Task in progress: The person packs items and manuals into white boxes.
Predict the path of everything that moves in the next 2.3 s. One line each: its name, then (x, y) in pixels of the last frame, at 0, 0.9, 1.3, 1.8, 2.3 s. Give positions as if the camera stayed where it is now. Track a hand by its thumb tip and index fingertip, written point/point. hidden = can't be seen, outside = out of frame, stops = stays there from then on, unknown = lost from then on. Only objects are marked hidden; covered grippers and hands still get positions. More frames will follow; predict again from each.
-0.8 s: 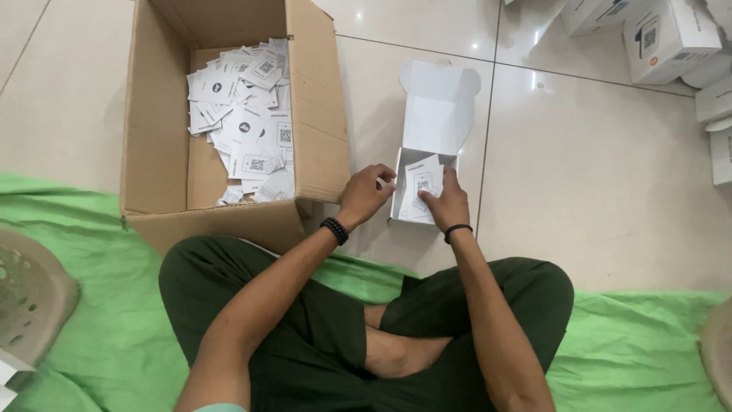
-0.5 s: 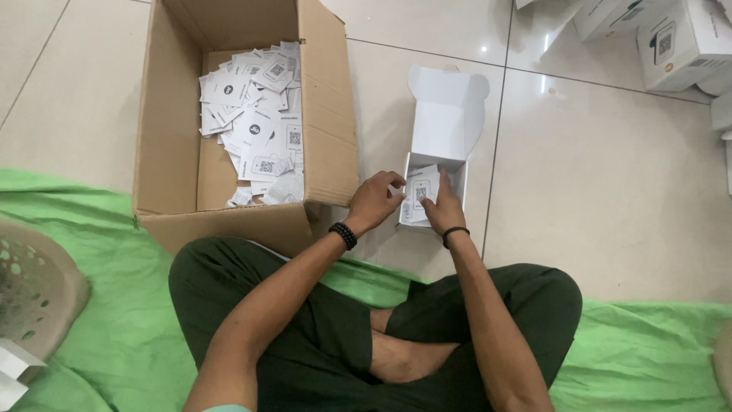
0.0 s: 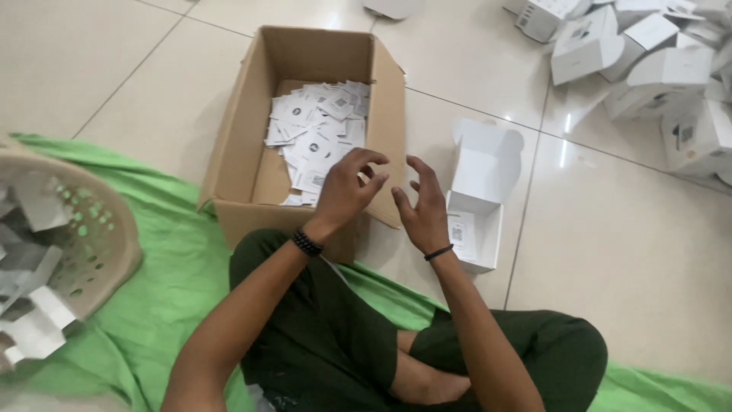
white folded cardboard insert: (40, 324) (20, 322) (12, 310) (248, 144) (454, 216)
left hand: (386, 176)/(385, 161) (31, 332)/outside outside (217, 166)/(197, 141) (434, 206)/(429, 198)
right hand: (395, 189)/(412, 157) (74, 331)/(68, 308) (62, 309)/(57, 279) (270, 157)/(288, 128) (474, 210)/(473, 190)

